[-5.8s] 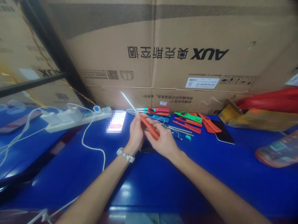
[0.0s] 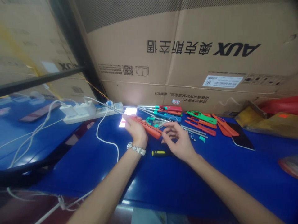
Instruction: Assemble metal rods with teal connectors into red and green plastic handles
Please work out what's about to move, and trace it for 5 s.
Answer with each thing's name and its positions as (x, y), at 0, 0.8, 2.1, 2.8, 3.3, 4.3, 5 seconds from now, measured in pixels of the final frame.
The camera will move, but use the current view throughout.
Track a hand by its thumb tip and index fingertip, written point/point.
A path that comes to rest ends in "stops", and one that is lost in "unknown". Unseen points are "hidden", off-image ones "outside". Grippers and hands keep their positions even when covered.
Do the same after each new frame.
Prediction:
red lighter handle with metal rod: (145, 126) (148, 125) (144, 126) (148, 124) (148, 134) (148, 133) (154, 131)
teal connector collar: hidden hidden hidden hidden (190, 116) (181, 120) (172, 127)
left hand: (121, 112)/(135, 117) (130, 109)/(143, 118) (153, 114)/(149, 121) (152, 123)/(148, 128) (159, 132)/(153, 135) (159, 132)/(153, 134) (162, 131)/(158, 134)
right hand: (162, 135)/(163, 127) (157, 138)/(154, 136) (163, 127)/(164, 134) (161, 118)/(161, 119) (192, 109)/(190, 118) (183, 116)/(181, 118) (173, 124)/(174, 124)

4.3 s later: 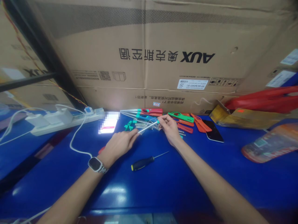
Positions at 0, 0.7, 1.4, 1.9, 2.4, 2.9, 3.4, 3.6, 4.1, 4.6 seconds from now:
red lighter handle with metal rod: (129, 138) (133, 135) (136, 136) (140, 132) (146, 130) (132, 144) (137, 139) (141, 139) (136, 140) (136, 140)
black and yellow screwdriver: (147, 161) (147, 161) (147, 161) (147, 161) (147, 161) (147, 161) (147, 161) (145, 163) (152, 135) (162, 124)
teal connector collar: (158, 122) (148, 129) hidden hidden (150, 119) hidden hidden hidden hidden hidden
left hand: (139, 135)/(135, 138) (141, 134)/(139, 137) (140, 138)/(140, 130) (141, 137)/(138, 136) (147, 130)/(148, 133) (140, 139)/(136, 145) (141, 142)/(141, 141) (139, 141)/(141, 140) (137, 141)/(136, 141) (147, 144)/(150, 142)
right hand: (158, 118)/(159, 119) (148, 127)/(151, 126) (136, 135)/(142, 134) (144, 127)/(146, 129) (145, 126)/(145, 129) (141, 143)/(141, 142) (147, 142)/(141, 137) (150, 163)/(143, 157) (150, 141)/(150, 133) (156, 125)/(160, 121)

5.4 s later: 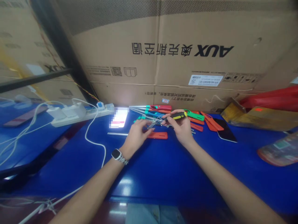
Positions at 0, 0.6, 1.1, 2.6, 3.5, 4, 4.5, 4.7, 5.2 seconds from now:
black and yellow screwdriver: (172, 117) (172, 118) (167, 117) (173, 116) (175, 114) (170, 114) (166, 114) (166, 114) (162, 114)
left hand: (153, 128)/(153, 124) (150, 128)/(150, 130) (151, 130)/(152, 133) (163, 138)/(161, 132) (165, 133)/(164, 130) (161, 137)/(159, 133) (161, 137)/(159, 134) (161, 137)/(159, 134) (161, 121)/(160, 115)
right hand: (168, 117)/(173, 114) (166, 119)/(171, 115) (158, 119)/(162, 118) (165, 117)/(169, 116) (167, 113)/(171, 114) (162, 114)/(167, 115) (157, 117)/(161, 119) (158, 122)/(158, 121) (158, 124)/(162, 126)

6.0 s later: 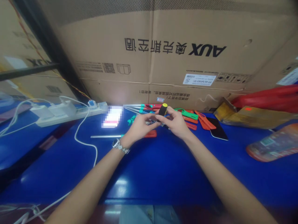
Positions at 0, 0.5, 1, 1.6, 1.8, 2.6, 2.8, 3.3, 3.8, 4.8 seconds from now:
left hand: (163, 123)/(162, 120) (162, 123)/(160, 125) (154, 137)/(152, 132) stops
right hand: (156, 116)/(156, 114) (155, 121)/(153, 117) (153, 120)/(153, 117) (153, 126)/(154, 124) (153, 126)/(155, 126) (157, 111)/(158, 112) (158, 112)/(159, 114) (154, 113)/(156, 115) (152, 118)/(151, 113) (152, 119)/(158, 118)

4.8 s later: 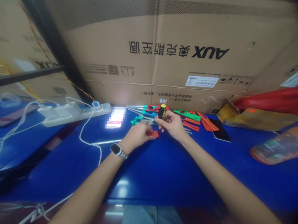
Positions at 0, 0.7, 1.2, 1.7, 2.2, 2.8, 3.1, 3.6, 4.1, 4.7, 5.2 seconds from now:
red lighter handle with metal rod: (138, 137) (139, 137) (138, 137) (139, 137) (139, 137) (139, 137) (139, 138) (138, 136) (141, 132) (157, 108) (153, 104)
black and yellow screwdriver: (161, 114) (162, 116) (163, 115) (161, 114) (161, 112) (161, 113) (163, 115) (170, 114) (166, 138) stops
left hand: (156, 138)/(153, 135) (156, 138)/(152, 135) (155, 138)/(153, 135) (155, 138)/(153, 134) (155, 138)/(153, 134) (155, 138)/(152, 135) (155, 138)/(152, 134) (154, 139)/(152, 133) (148, 133)/(149, 130) (154, 112)/(160, 106) (144, 105)/(147, 103)
right hand: (155, 120)/(161, 119) (153, 120)/(160, 118) (156, 120)/(159, 119) (157, 121)/(158, 120) (157, 118)/(157, 117) (155, 118)/(157, 118) (157, 120)/(159, 121) (162, 114)/(167, 118) (159, 136)/(167, 139) (169, 116)/(165, 107) (166, 106)/(164, 101)

